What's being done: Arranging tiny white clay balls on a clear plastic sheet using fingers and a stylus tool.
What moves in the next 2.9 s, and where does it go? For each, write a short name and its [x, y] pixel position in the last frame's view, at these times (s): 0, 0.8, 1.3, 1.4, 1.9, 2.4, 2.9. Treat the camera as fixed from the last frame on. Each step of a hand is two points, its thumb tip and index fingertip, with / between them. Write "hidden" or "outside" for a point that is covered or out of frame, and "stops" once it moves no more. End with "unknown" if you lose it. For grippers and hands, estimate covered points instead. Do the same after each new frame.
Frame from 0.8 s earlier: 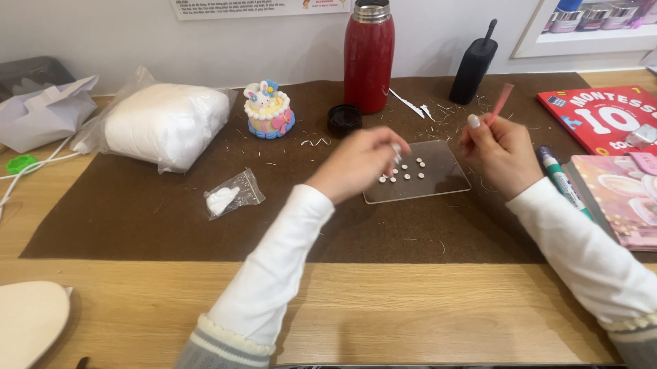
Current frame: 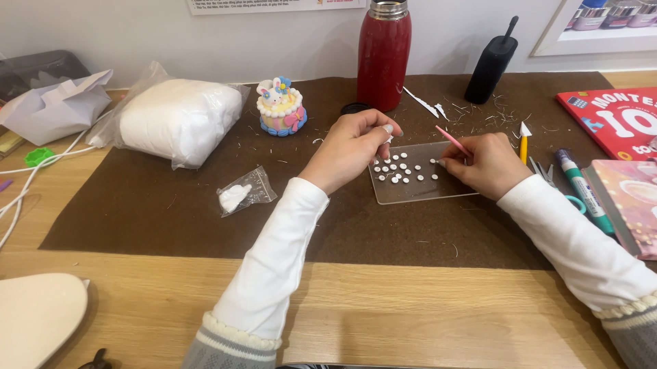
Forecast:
pink stylus tool: [458, 145] [500, 133] [488, 136] [488, 136] [488, 136] [488, 136] [526, 134]
left hand: [388, 130]/[399, 133] [366, 154]/[352, 161] [355, 172]/[348, 173] [357, 173]/[348, 173] [354, 155]/[354, 168] [353, 163]/[360, 169] [364, 159]/[360, 170]
right hand: [447, 163]/[445, 158] [503, 139]/[501, 148] [455, 167]/[452, 162] [452, 169]/[450, 162] [535, 101]/[533, 99] [526, 138]/[527, 139] [494, 141]/[490, 138]

